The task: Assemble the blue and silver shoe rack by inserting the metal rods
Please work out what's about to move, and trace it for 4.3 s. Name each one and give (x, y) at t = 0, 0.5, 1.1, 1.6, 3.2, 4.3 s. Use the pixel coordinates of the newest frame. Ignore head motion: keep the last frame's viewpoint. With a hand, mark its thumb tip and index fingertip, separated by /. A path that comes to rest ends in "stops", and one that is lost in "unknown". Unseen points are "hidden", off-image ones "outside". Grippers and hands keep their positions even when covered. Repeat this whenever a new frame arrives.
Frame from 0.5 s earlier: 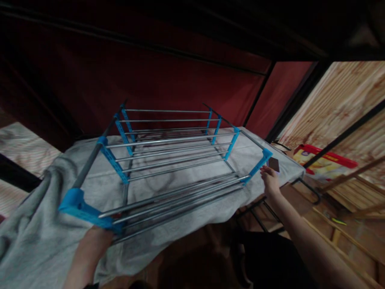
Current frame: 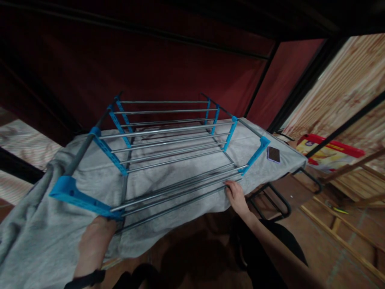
blue and silver shoe rack: (171, 149) (171, 149) (171, 149) (171, 149) (173, 148) (184, 143)
bunch of silver metal rods: (183, 195) (183, 194) (184, 189) (186, 188) (185, 188) (199, 183)
right hand: (229, 190)/(226, 184) (230, 194)/(226, 192) (233, 172)/(227, 168) (235, 171)/(229, 166) (255, 159)/(256, 152) (259, 136)/(255, 133)

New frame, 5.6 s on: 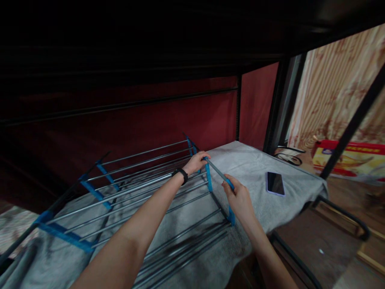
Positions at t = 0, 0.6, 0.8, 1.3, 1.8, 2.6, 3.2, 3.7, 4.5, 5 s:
bunch of silver metal rods: (177, 253) (177, 253) (177, 253) (177, 253) (177, 253) (177, 253) (177, 253) (152, 275) (149, 279) (149, 276)
left hand: (206, 163)/(211, 160) (206, 162)/(212, 159) (206, 162)/(211, 160) (206, 162)/(212, 160) (203, 161)/(211, 160) (208, 151)/(207, 157) (205, 189)/(207, 187) (207, 235)/(214, 231) (215, 225)/(219, 221) (216, 225)/(220, 221)
right hand: (225, 182)/(222, 176) (226, 183)/(222, 176) (226, 182)/(223, 176) (225, 183)/(221, 176) (223, 182)/(221, 175) (237, 181)/(225, 194) (243, 182)/(231, 188) (237, 189)/(225, 198) stops

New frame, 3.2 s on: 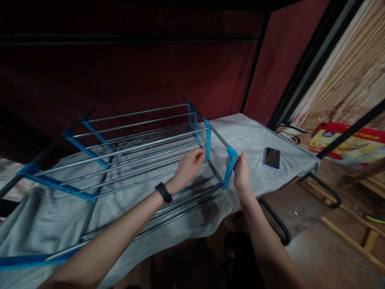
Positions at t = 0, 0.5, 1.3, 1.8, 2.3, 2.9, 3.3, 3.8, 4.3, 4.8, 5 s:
blue and silver shoe rack: (153, 157) (144, 167) (149, 162) stops
bunch of silver metal rods: (168, 212) (150, 225) (147, 229) (147, 227) (147, 227) (140, 238) (129, 239) (138, 230) (140, 228) stops
left hand: (204, 156)/(206, 155) (202, 196)/(208, 194) (210, 189)/(214, 186) (211, 189)/(215, 186) (205, 215)/(210, 208) (195, 225)/(202, 210) (193, 199)/(203, 184) (194, 197)/(205, 181) stops
right hand: (245, 153)/(231, 158) (238, 159)/(223, 167) (234, 160)/(222, 165) (234, 160)/(222, 165) (235, 161)/(224, 165) (235, 161)/(226, 165) (237, 155)/(226, 158) (235, 156)/(221, 161) stops

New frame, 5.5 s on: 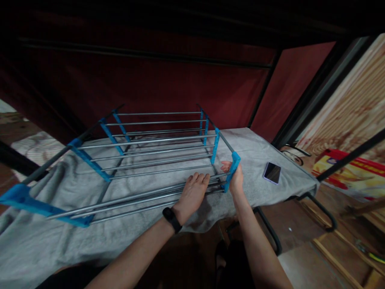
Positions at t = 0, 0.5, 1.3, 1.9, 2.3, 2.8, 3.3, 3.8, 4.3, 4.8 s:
blue and silver shoe rack: (165, 154) (160, 159) (156, 160) (161, 157) (161, 157) (162, 157) (159, 160) (164, 157) stops
bunch of silver metal rods: (155, 198) (160, 201) (158, 202) (164, 198) (165, 199) (167, 198) (161, 202) (166, 197) stops
left hand: (201, 186)/(211, 177) (200, 189)/(206, 184) (191, 187)/(192, 185) (42, 216)/(51, 207) (60, 215)/(61, 203) (62, 214)/(65, 204) (55, 224)/(49, 215) (130, 226)/(142, 212) (128, 222)/(138, 212) (126, 223)/(137, 212)
right hand: (240, 162)/(225, 164) (229, 172)/(228, 165) (203, 187)/(201, 182) (201, 188)/(199, 182) (202, 188)/(200, 182) (202, 187)/(200, 181) (202, 189)/(200, 178) (192, 210)/(185, 205) (190, 208)/(183, 201) (189, 209)/(182, 201)

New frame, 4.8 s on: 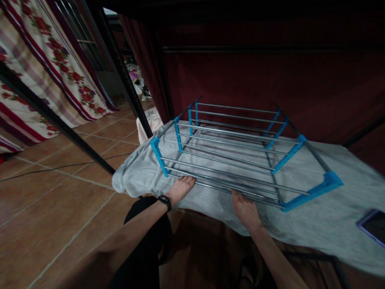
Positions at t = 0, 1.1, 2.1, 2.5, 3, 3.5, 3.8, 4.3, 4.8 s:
left hand: (189, 185)/(196, 182) (248, 190)/(250, 189) (289, 198)/(295, 196) (291, 198)/(294, 197) (286, 197)/(287, 201) (286, 197)/(288, 201) (286, 197)/(288, 200) (287, 196)/(292, 197) (255, 204)/(266, 200)
right hand: (238, 202)/(232, 192) (298, 201)/(293, 195) (294, 202)/(289, 197) stops

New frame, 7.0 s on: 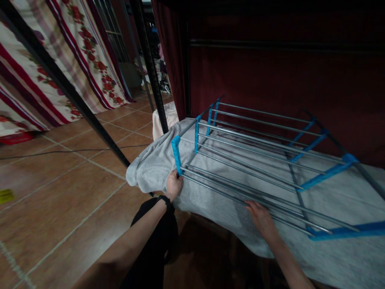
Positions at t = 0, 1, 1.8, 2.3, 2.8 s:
blue and silver shoe rack: (247, 157) (244, 149) (244, 149) (239, 149) (239, 148)
bunch of silver metal rods: (238, 192) (234, 190) (227, 186) stops
right hand: (248, 208)/(243, 204) (251, 209)/(249, 207) (318, 240)/(309, 232) (314, 239)/(310, 234) (311, 235)/(309, 235)

